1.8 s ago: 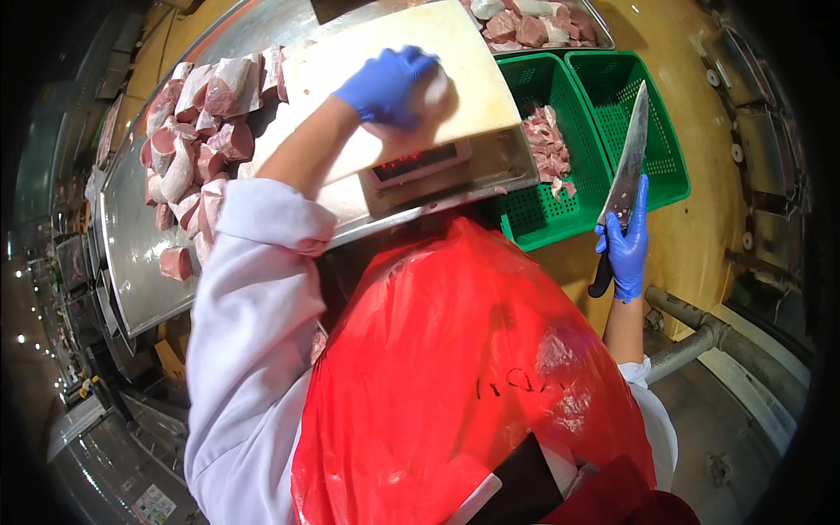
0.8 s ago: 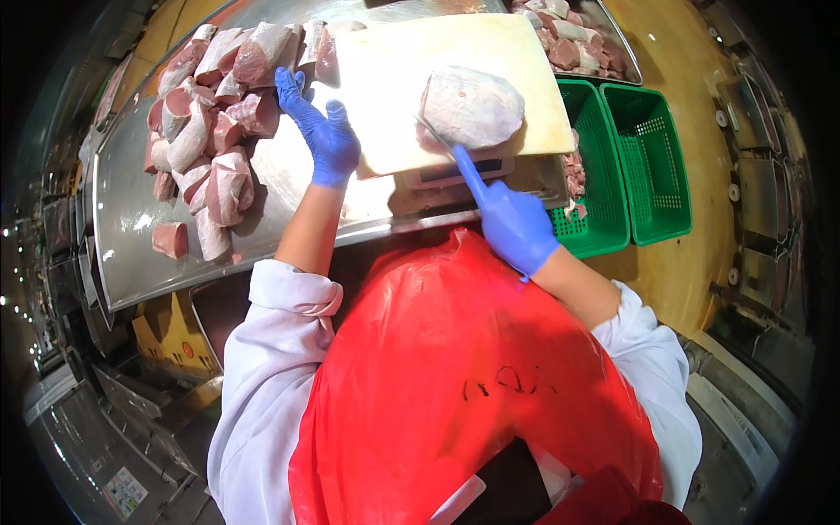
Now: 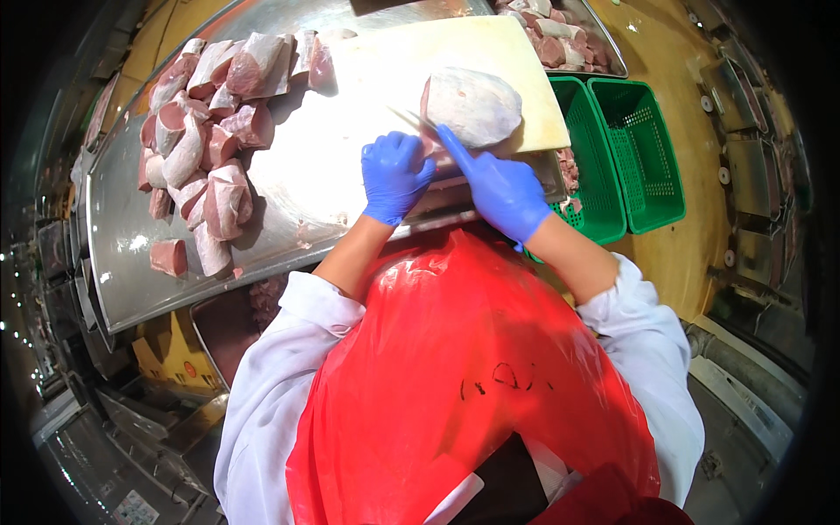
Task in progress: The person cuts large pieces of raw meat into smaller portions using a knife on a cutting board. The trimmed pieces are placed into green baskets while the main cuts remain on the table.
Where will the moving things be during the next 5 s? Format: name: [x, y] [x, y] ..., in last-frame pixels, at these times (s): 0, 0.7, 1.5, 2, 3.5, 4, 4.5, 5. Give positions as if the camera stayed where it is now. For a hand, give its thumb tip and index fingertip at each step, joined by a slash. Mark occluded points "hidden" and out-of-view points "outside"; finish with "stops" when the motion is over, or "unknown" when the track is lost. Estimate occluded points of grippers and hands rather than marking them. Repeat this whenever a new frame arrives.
large butcher knife: [427, 133] [445, 87] [503, 176] [431, 112] [447, 64] [446, 173] [465, 82] [439, 169]
thin meat trimming: [430, 147] [354, 115] hidden hidden hidden hidden hidden hidden
left hand: [426, 157]/[420, 148] [350, 112]/[351, 103] [443, 131]/[430, 116] [424, 124]/[424, 121] [402, 49]/[405, 58] [401, 55]/[402, 60] [433, 82]/[430, 81] [415, 74]/[412, 73]
right hand: [484, 177]/[448, 127] [463, 160]/[467, 106] [498, 243]/[521, 190] [439, 193]/[450, 133] [439, 89]/[464, 55] [455, 255]/[468, 194] [458, 135]/[489, 85] [447, 253]/[462, 190]

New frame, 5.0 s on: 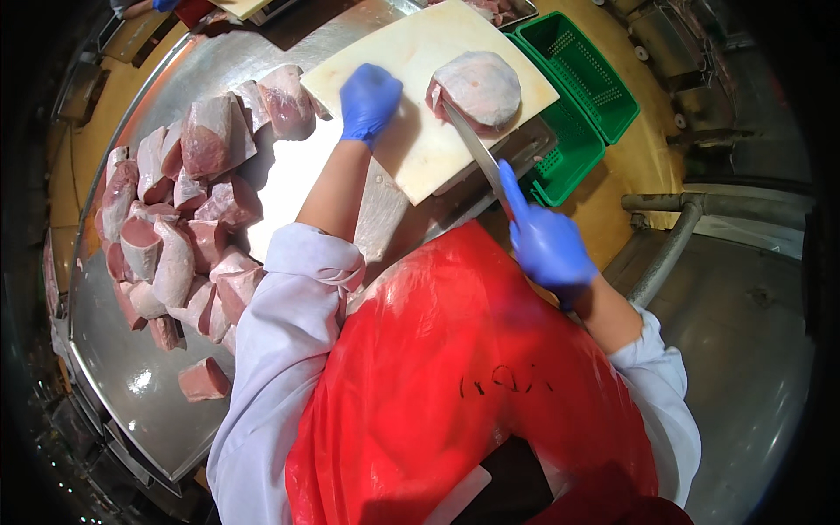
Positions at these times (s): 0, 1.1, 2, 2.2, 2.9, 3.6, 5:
large butcher knife: [483, 160] [436, 92] [583, 141] [610, 139] [636, 135] [451, 112] [473, 134]
left hand: [398, 80]/[389, 81] [398, 81]/[397, 84] [408, 96]/[400, 96] [356, 54]/[348, 59] [504, 71]/[451, 36] [363, 126]/[279, 133] [448, 147]/[446, 153]
right hand: [524, 230]/[514, 170] [479, 159]/[462, 100] [587, 192]/[597, 142] [614, 182]/[625, 140] [635, 158]/[644, 128] [513, 138]/[494, 111] [535, 170]/[502, 135]

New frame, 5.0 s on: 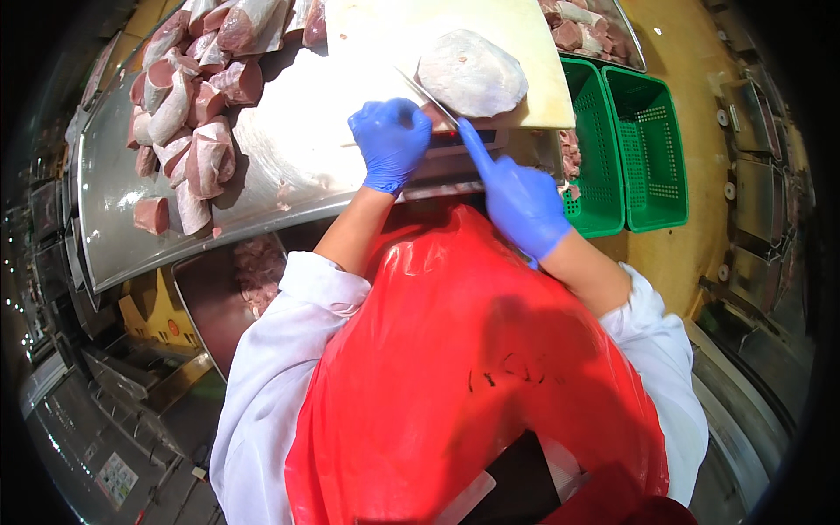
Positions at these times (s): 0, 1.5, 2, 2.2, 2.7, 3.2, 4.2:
large butcher knife: [441, 109] [441, 118] [426, 71] [446, 117] [701, 216] [626, 177] [415, 57]
left hand: [416, 113]/[412, 118] [370, 70]/[369, 75] [368, 56]/[369, 62] [351, 64]/[356, 64] [564, 19]/outside [505, 103]/[502, 34] [297, 72]/[268, 67]
right hand: [496, 182]/[470, 124] [469, 206]/[464, 139] [449, 151]/[447, 90] [467, 203]/[467, 139] [656, 231]/[674, 217] [616, 198]/[625, 188] [461, 113]/[448, 58]

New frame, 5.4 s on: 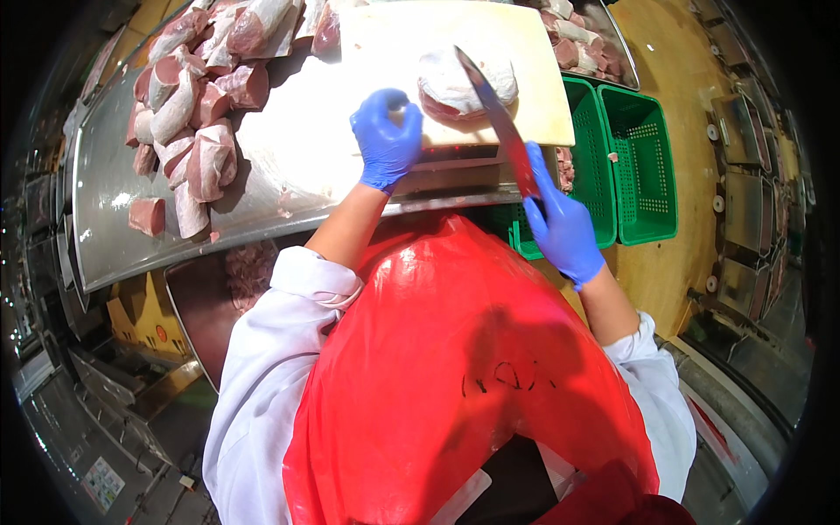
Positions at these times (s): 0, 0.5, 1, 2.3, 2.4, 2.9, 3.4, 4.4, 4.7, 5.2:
large butcher knife: [508, 138] [456, 128] [623, 197] [593, 258] [609, 242] [600, 208] [582, 161] [624, 202] [594, 122] [537, 103]
pork cut with white fat cap: [465, 87] [465, 87] [465, 87] [565, 9] hidden hidden hidden hidden hidden hidden
pink pork loin cut: [213, 161] [213, 161] [213, 161] [213, 161] [213, 161] [213, 161] [192, 167] [459, 70] stops
left hand: [404, 104]/[397, 99] [377, 100]/[369, 92] [400, 89]/[387, 70] [541, 19]/outside outside [271, 110]/[234, 98] [198, 169]/[192, 159] [381, 34]/[351, 8] [401, 20]/[390, 2] [415, 30]/[424, 20]
right hand: [529, 201]/[530, 147] [514, 204]/[490, 142] [607, 254]/[624, 219] [587, 306]/[601, 285] [594, 291]/[611, 271] [581, 248]/[596, 229] [563, 209]/[577, 190] [593, 229]/[600, 224] [574, 155]/[575, 155] [516, 129]/[517, 129]

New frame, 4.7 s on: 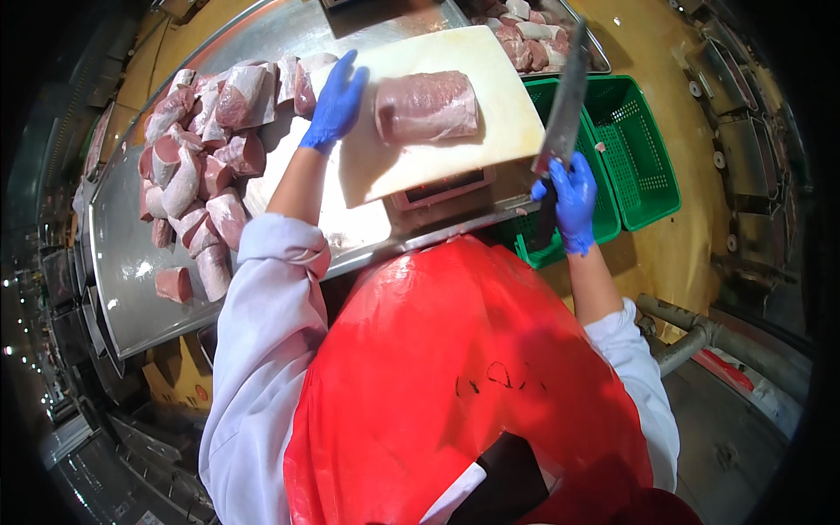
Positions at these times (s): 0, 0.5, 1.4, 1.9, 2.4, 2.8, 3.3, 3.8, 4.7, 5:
large butcher knife: [562, 125] [503, 122] [394, 83] [416, 190] [376, 97] [460, 197] [559, 229] [577, 218] [416, 83] [393, 86]
pink pork loin cut: [425, 108] [425, 108] [435, 99] [423, 113] [423, 113] [423, 113] [423, 113] [444, 103] stops
small meat scrap: hidden hidden hidden [387, 130] [394, 131] [341, 121] [594, 148] hidden hidden hidden
left hand: [364, 73]/[351, 55] [380, 78]/[386, 65] [374, 119]/[371, 117] [377, 122]/[374, 120] [382, 127]/[378, 123] [332, 110]/[330, 110] [497, 88]/[528, 84] [425, 113]/[413, 84] [338, 134]/[294, 107] [337, 137]/[300, 112]
right hand: [551, 162]/[552, 161] [490, 152]/[491, 151] [392, 109]/[408, 60] [449, 251]/[443, 190] [400, 144]/[400, 99] [507, 266]/[484, 210] [553, 273]/[575, 232] [572, 251]/[587, 219] [424, 121]/[432, 56] [410, 137]/[410, 75]

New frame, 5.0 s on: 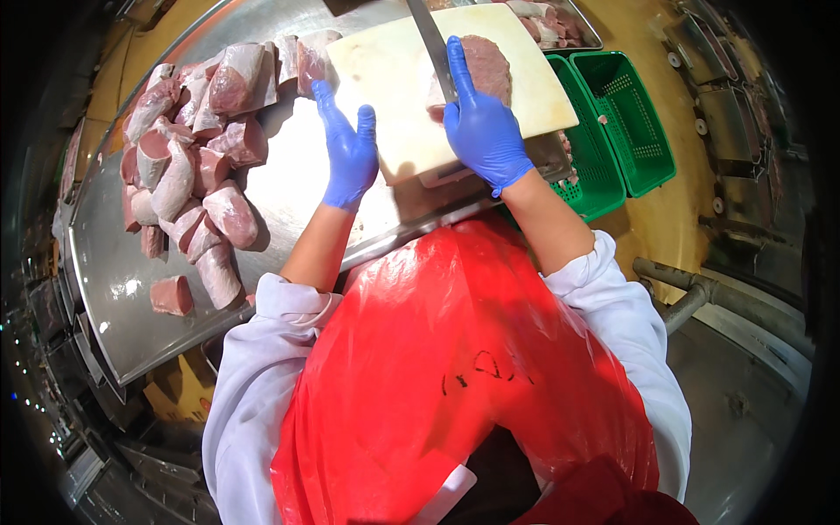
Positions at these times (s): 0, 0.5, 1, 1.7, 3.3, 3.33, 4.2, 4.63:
large butcher knife: [437, 55] [479, 179] [428, 84] [518, 164] [603, 139] [605, 139] [593, 155] [556, 149]
pink pork loin cut: [475, 76] [475, 76] [475, 76] [475, 76] [496, 91] [496, 85] hidden hidden
thin meat trimming: hidden hidden [437, 113] [411, 114] hidden hidden hidden hidden
left hand: [372, 108]/[322, 84] [407, 109]/[377, 82] [431, 113]/[427, 110] [385, 105]/[380, 103] [491, 111]/[453, 65] [494, 102]/[462, 56] [248, 195]/[211, 217] [251, 197]/[210, 205]
right hand: [453, 108]/[458, 44] [511, 243]/[504, 187] [474, 164]/[461, 108] [582, 225]/[546, 177] [602, 176]/[616, 139] [604, 175]/[618, 137] [584, 185]/[608, 150] [551, 189]/[568, 147]

